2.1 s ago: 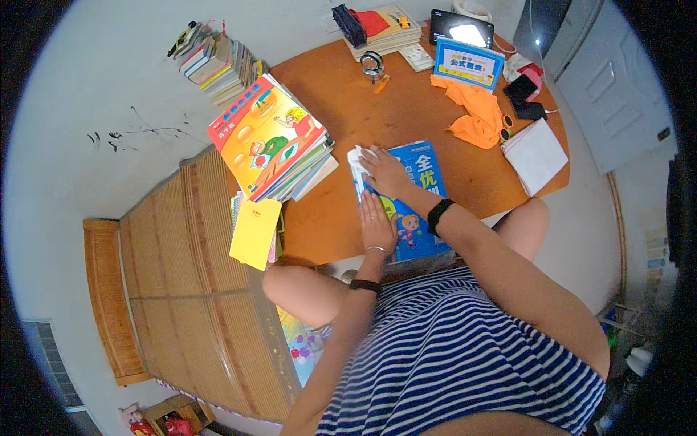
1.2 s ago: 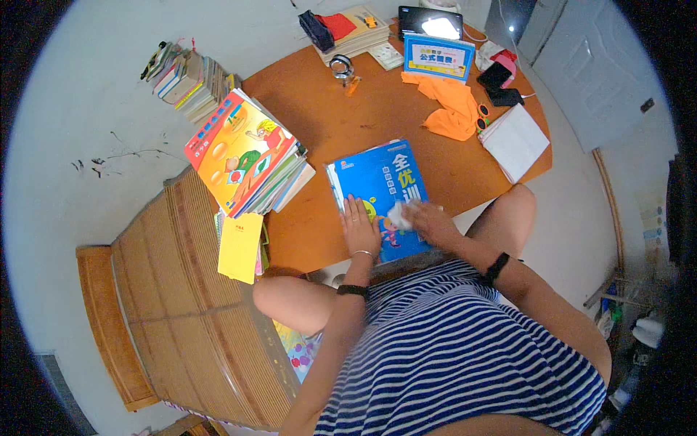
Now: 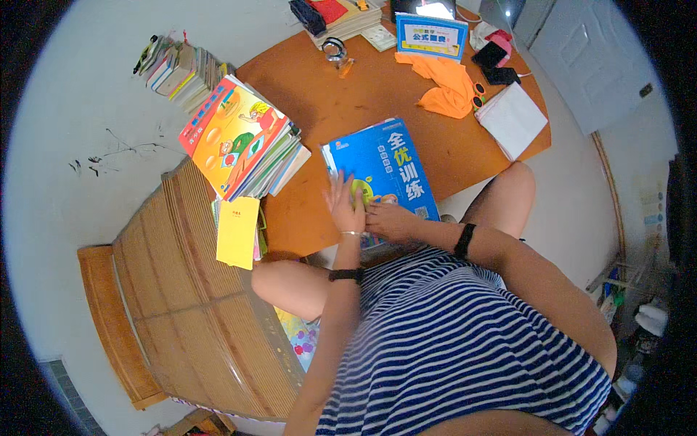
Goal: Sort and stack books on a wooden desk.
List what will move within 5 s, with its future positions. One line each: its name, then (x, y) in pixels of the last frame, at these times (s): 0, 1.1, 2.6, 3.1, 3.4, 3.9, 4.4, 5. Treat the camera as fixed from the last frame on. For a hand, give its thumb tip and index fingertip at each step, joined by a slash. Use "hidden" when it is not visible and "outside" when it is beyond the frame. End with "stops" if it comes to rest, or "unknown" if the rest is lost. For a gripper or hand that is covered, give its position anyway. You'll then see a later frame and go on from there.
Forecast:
white wiping cloth: hidden (393, 224) (349, 153) (400, 138) (357, 166) (358, 199) (362, 193) (396, 209)
left hand: (359, 190)/(347, 176) (365, 190)/(354, 172) (363, 189)/(338, 174) (353, 192)/(331, 179) (347, 191)/(327, 181) (363, 160)/(352, 148) (364, 162)/(354, 150) (368, 171)/(353, 150)
right hand: (375, 233)/(359, 223) (411, 229)/(394, 219) (365, 164)/(358, 148) (407, 153)/(401, 135) (374, 180)/(367, 161) (370, 200)/(359, 187) (377, 202)/(361, 189) (418, 212)/(401, 214)

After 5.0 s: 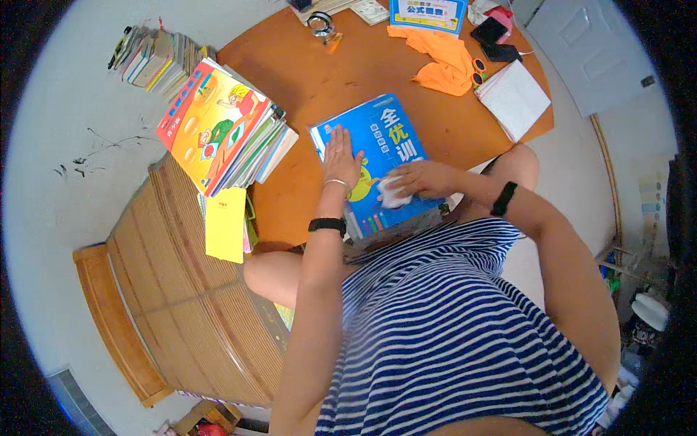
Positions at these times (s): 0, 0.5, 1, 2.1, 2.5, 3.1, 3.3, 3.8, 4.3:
white wiping cloth: (393, 192) (383, 219) (412, 217) (323, 135) (373, 212) (448, 141) (433, 136) (408, 119) (314, 146)
right hand: (417, 195)/(399, 197) (399, 227)/(382, 225) (429, 226)/(414, 222) (344, 152)/(328, 146) (395, 226)/(377, 223) (429, 146)/(418, 131) (423, 137)/(419, 128) (409, 138)/(408, 116) (328, 162)/(318, 149)

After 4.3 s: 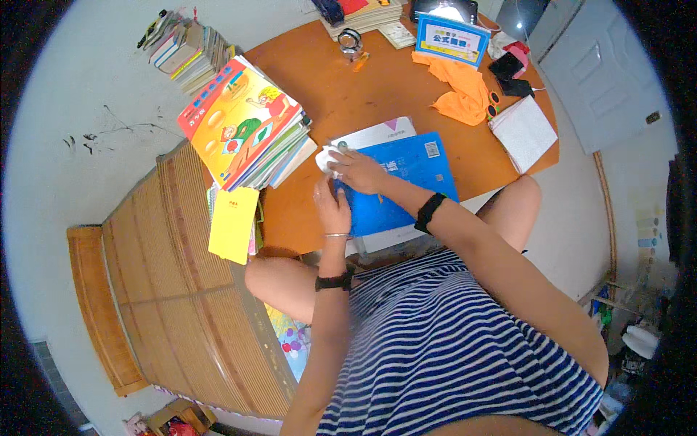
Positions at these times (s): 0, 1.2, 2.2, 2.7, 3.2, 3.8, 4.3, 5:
white wiping cloth: (329, 160) (385, 196) (415, 209) (419, 135) (409, 207) (332, 215) (432, 141) (460, 132)
left hand: (344, 192)/(332, 173) (386, 222)/(386, 198) (415, 231)/(419, 204) (409, 164)/(412, 137) (403, 238)/(407, 210) (348, 242)/(333, 219) (370, 239)/(371, 210) (373, 238)/(372, 210)
right hand: (341, 178)/(332, 164) (401, 215)/(385, 201) (422, 225)/(410, 211) (418, 157)/(403, 146) (415, 227)/(401, 211) (349, 229)/(338, 226) (441, 159)/(424, 145) (450, 159)/(452, 141)

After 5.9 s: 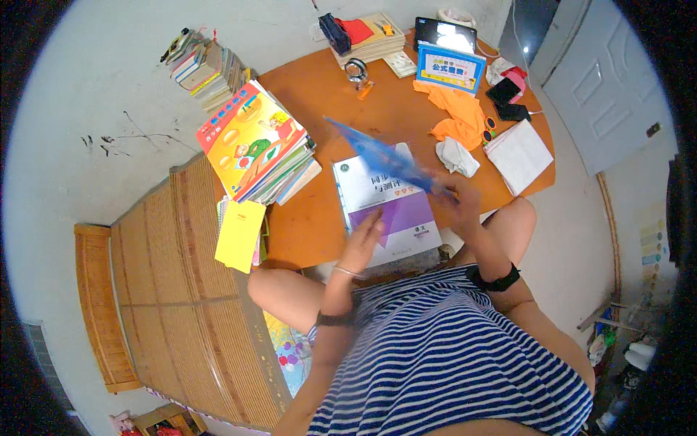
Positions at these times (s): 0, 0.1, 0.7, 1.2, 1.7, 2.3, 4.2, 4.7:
blue workbook: (387, 160) (383, 174) (378, 186) (268, 161) (251, 140) stops
white wiping cloth: (456, 157) (456, 157) (456, 157) (456, 157) (456, 157) (456, 157) (447, 154) (384, 197)
left hand: (364, 221)/(377, 213) (329, 215)/(370, 209) (357, 232)/(351, 209) (255, 222)/(240, 209) (237, 185)/(226, 197) (204, 426)/(161, 411) (354, 239)/(352, 224) (348, 201)/(349, 194)
right hand: (429, 190)/(429, 180) (415, 216)/(414, 203) (436, 214)/(432, 207) (347, 152)/(334, 129) (317, 141)/(322, 128) (374, 221)/(369, 214) (453, 168)/(459, 158) (416, 184)/(411, 181)

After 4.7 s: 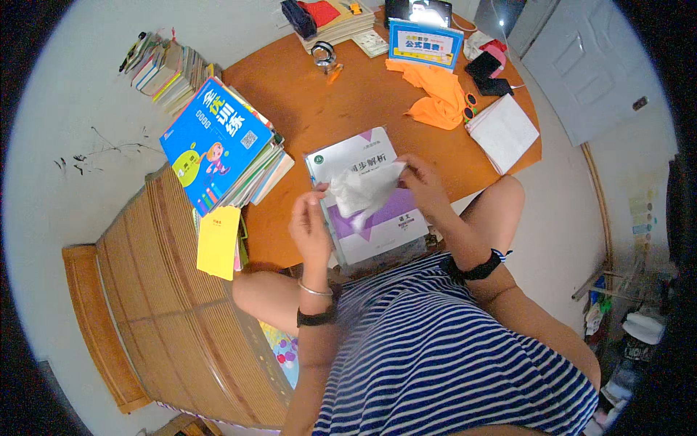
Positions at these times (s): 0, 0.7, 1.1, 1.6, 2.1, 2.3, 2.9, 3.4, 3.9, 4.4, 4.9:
white wiping cloth: (362, 192) (365, 210) (338, 182) (360, 199) (356, 195) (363, 205) (352, 156) (376, 217) (349, 158) (374, 216) (390, 233)
left hand: (324, 199)/(324, 192) (351, 196)/(350, 191) (298, 178)/(294, 173) (320, 249)/(316, 246) (328, 210)/(318, 188) (364, 220)/(350, 195) (360, 182)/(347, 156) (376, 251)/(362, 221) (359, 181)/(340, 154) (386, 236)/(369, 205) (377, 257)/(388, 235)
right hand: (396, 173)/(390, 170) (380, 197)/(387, 194) (416, 142)/(413, 131) (438, 214)/(427, 205) (366, 177)/(358, 154) (363, 207)/(355, 179) (365, 167)/(354, 143) (383, 240)/(373, 209) (358, 170)/(351, 143) (389, 225)/(382, 193) (415, 239)/(403, 224)

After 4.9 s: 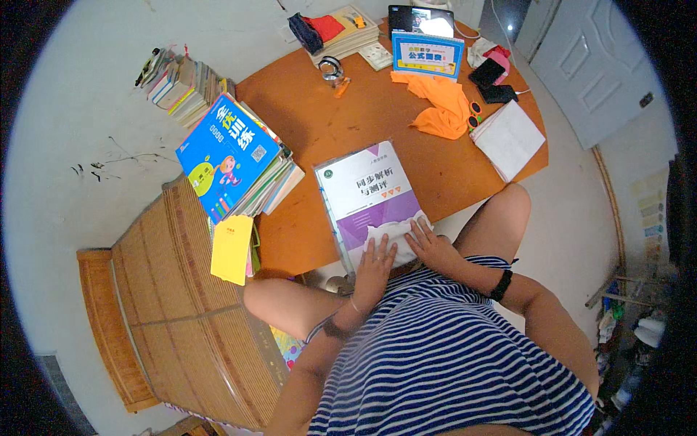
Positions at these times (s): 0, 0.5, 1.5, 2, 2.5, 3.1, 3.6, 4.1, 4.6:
white wiping cloth: (395, 241) (399, 249) (419, 208) (345, 180) (390, 233) (338, 202) (377, 204) (324, 191) (364, 256)
left hand: (384, 265)/(395, 244) (365, 259)/(368, 237) (325, 227)/(320, 227) (331, 227)/(326, 223) (319, 213)/(318, 210) (315, 215)/(314, 208) (311, 207)/(312, 202) (284, 207)/(304, 198) (313, 211)/(308, 204)
right hand: (421, 247)/(409, 233) (434, 248)/(420, 241) (444, 203)/(441, 179) (349, 205)/(343, 180) (407, 260)/(387, 246) (358, 231)/(335, 215) (395, 224)/(377, 209) (321, 223)/(307, 201) (395, 272)/(370, 263)

